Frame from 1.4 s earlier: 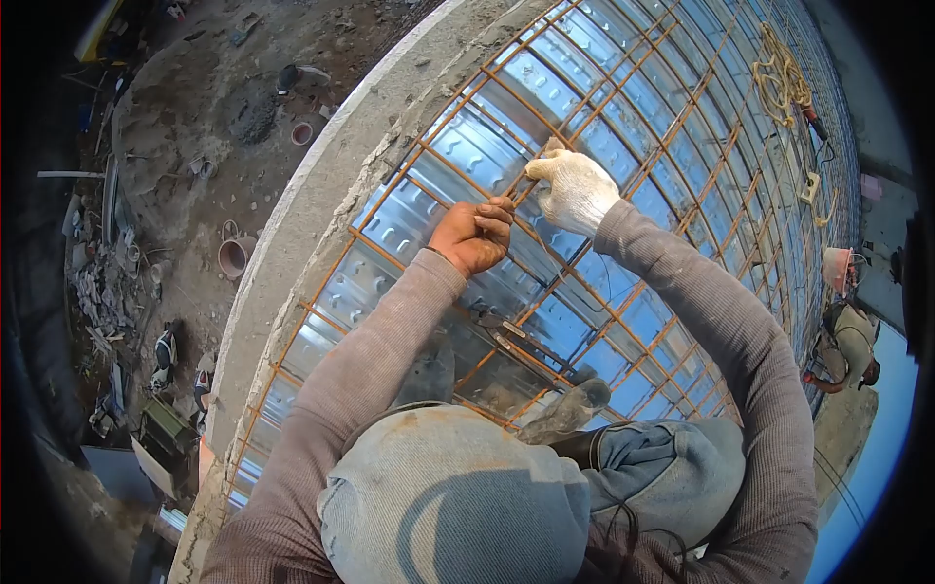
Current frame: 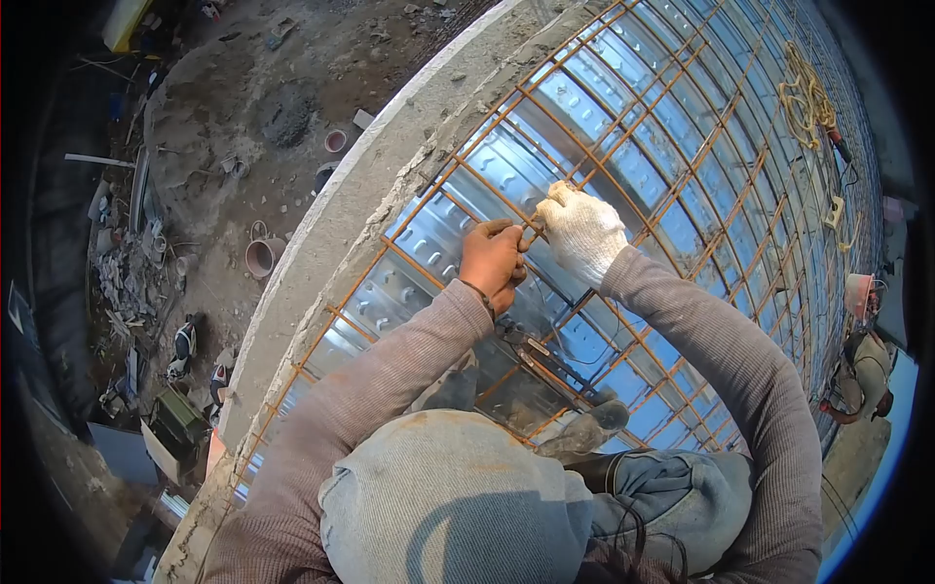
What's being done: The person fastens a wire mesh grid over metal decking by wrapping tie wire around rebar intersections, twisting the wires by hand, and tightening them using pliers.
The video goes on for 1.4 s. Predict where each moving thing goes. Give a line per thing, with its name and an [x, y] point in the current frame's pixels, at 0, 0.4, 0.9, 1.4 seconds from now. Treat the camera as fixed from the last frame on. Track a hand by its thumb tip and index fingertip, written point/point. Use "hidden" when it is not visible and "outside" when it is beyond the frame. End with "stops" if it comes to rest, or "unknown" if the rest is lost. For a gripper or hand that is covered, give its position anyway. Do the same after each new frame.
thin metal tie wire: [529, 228] [530, 228] [458, 249] [569, 240]
left hand: [517, 231]/[518, 225] [525, 227]/[537, 223] [489, 204]/[507, 207] [588, 271]/[579, 245]
right hand: [556, 228]/[552, 219] [542, 223]/[543, 214] [545, 243]/[540, 229] [592, 323]/[579, 319]

